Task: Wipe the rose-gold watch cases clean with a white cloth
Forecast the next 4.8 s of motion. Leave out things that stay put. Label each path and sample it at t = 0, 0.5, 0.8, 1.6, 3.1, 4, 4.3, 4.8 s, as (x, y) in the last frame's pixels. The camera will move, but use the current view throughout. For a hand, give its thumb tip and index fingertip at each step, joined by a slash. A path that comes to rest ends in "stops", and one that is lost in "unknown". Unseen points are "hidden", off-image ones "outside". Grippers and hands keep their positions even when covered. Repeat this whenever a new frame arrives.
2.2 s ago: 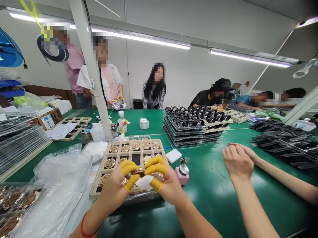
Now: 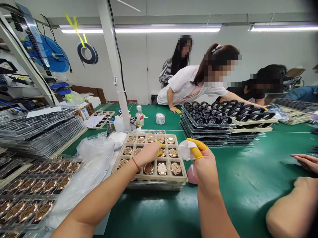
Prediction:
white cloth: (186, 150) (163, 159) (164, 159) (155, 168) (160, 186) (164, 161) (157, 168) (157, 164)
rose-gold watch case: (154, 153) hidden hidden hidden (146, 150) stops
rose-gold watch case: (162, 153) (158, 156) (159, 159) (154, 164) (157, 179) (156, 159) (155, 163) (154, 162)
left hand: (158, 151)/(161, 150) (158, 156)/(160, 157) (156, 162)/(161, 160) (150, 165)/(153, 168) (152, 173)/(159, 173) (157, 165)/(160, 161) (150, 162)/(159, 160) (149, 161)/(151, 167)
right hand: (190, 143)/(188, 139) (162, 155)/(158, 146) (158, 153)/(155, 153) (157, 162)/(150, 156) (158, 185)/(157, 176) (162, 159)/(159, 153) (158, 161)/(157, 161) (153, 161)/(156, 161)

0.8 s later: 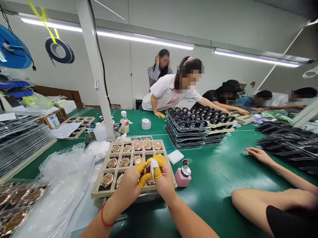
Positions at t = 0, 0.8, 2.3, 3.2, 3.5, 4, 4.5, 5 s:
white cloth: (154, 168) (145, 180) (152, 199) (155, 170) (148, 180) (147, 175) (154, 173) (153, 182)
rose-gold watch case: (148, 169) (143, 174) (148, 191) (146, 169) (144, 173) (143, 173) (145, 166) (147, 174)
left hand: (145, 173)/(150, 169) (139, 177)/(142, 180) (143, 187)/(151, 185) (147, 175)/(149, 171) (140, 174)/(148, 170) (139, 173)/(141, 179) (146, 171)/(148, 172) (141, 176)/(147, 172)
right hand: (148, 163)/(144, 162) (147, 173)/(139, 167) (150, 199)/(148, 189) (152, 168)/(148, 162) (148, 171)/(147, 171) (143, 172)/(146, 171) (148, 167)/(147, 163) (151, 173)/(147, 170)

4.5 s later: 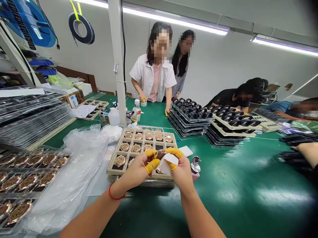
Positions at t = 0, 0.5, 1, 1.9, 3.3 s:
white cloth: (168, 163) (169, 172) (194, 176) (205, 159) (162, 166)
rose-gold watch case: (160, 155) (163, 163) (182, 200) hidden (160, 150)
rose-gold watch case: (171, 151) (171, 151) (171, 151) (171, 151) (159, 161)
left hand: (163, 160)/(162, 161) (156, 164)/(163, 161) (171, 190)/(175, 190) (172, 151)/(174, 147) (161, 164)/(162, 167)
right hand: (163, 156)/(161, 153) (168, 163)/(162, 159) (190, 165)/(191, 161) (204, 156)/(203, 150) (162, 160)/(158, 155)

